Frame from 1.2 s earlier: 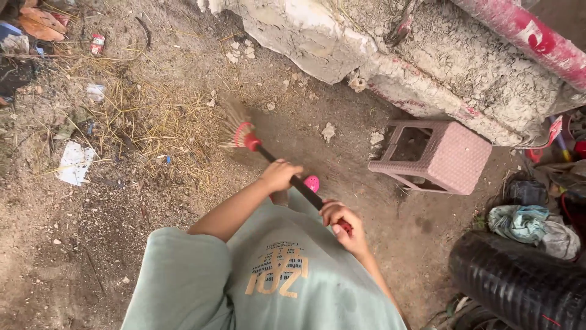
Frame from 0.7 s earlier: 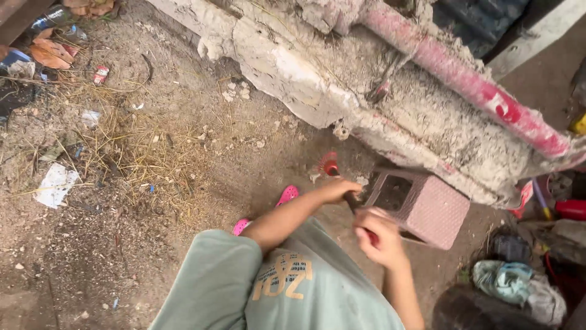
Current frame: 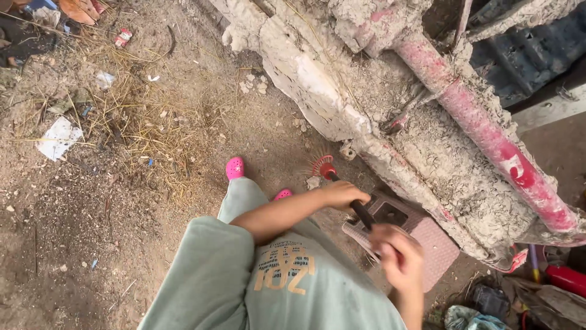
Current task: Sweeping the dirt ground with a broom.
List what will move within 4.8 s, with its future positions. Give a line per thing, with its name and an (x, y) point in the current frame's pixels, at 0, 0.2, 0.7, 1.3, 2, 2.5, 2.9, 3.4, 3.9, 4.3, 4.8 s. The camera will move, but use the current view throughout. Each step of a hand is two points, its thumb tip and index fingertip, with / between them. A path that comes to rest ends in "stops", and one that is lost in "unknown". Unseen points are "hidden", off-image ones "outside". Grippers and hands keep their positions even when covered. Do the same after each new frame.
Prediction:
straw broom with black handle and red collar: (342, 188) (294, 147) (308, 131) (267, 97) (193, 44) (179, 18) (201, 8) (217, 108) (252, 132) (260, 173) (119, 24)
left hand: (353, 206)/(355, 204) (313, 173)/(318, 171) (328, 159)/(324, 153) (302, 128)/(293, 124) (252, 82)/(252, 75) (240, 56)/(235, 50) (268, 8)/(255, 4) (238, 75)/(232, 80) (258, 90)/(251, 93) (265, 147)/(259, 147) (152, 4)/(147, 6)
right hand: (385, 244)/(379, 245) (340, 207)/(337, 210) (311, 164)/(317, 165) (283, 126)/(286, 135) (240, 49)/(245, 66) outside/(233, 8) outside outside outside (240, 104)/(248, 104) (180, 7)/outside

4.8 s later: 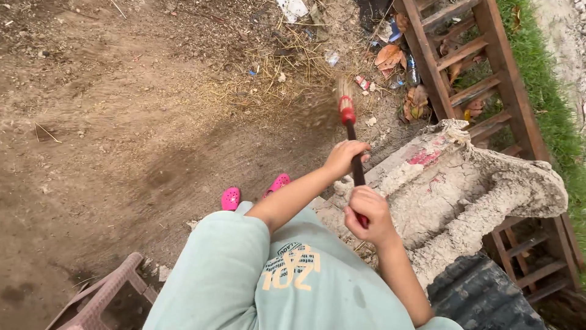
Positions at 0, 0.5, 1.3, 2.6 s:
straw broom with black handle and red collar: (353, 139) (301, 164) (275, 174) (229, 121)
left hand: (368, 158)/(368, 153) (330, 179)/(332, 167) (290, 178)/(293, 168) (262, 130)/(261, 128)
right hand: (350, 213)/(360, 218) (378, 200)/(378, 207) (338, 206)/(341, 208) (254, 134)/(262, 139)

